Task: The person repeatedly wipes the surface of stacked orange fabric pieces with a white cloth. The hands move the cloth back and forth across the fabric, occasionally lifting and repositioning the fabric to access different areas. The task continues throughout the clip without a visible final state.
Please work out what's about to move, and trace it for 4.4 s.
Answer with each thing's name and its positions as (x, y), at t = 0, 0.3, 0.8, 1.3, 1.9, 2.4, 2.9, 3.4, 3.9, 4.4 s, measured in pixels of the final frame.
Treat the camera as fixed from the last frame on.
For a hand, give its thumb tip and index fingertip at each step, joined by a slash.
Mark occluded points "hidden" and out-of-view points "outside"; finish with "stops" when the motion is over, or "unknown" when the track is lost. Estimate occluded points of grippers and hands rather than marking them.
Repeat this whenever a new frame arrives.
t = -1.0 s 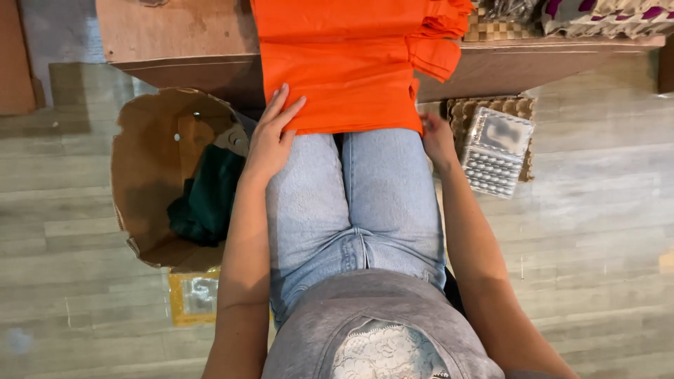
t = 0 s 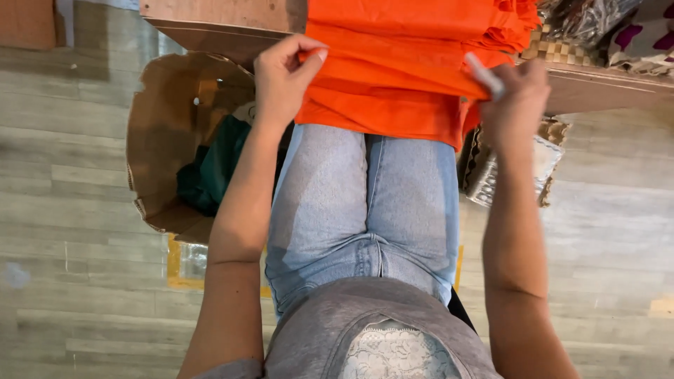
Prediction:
white cloth: (483, 75) (542, 3) hidden hidden (311, 80) (452, 85) (311, 57) (459, 69) (341, 66) (440, 92)
orange fabric piece: (400, 58) (413, 13) outside hidden hidden hidden hidden hidden hidden hidden
orange fabric piece: (379, 118) (379, 118) (379, 118) (376, 58) (384, 62) (378, 68) (415, 62) (418, 62) (433, 77) (397, 104)
left hand: (323, 54)/(328, 52) outside outside (294, 83)/(296, 88) (309, 97)/(308, 87) (316, 98)/(302, 78) (314, 111)/(298, 76) (316, 111)/(302, 78) (309, 111)/(301, 82) (310, 111)/(305, 83)
right hand: (494, 86)/(488, 72) (541, 10)/outside unknown

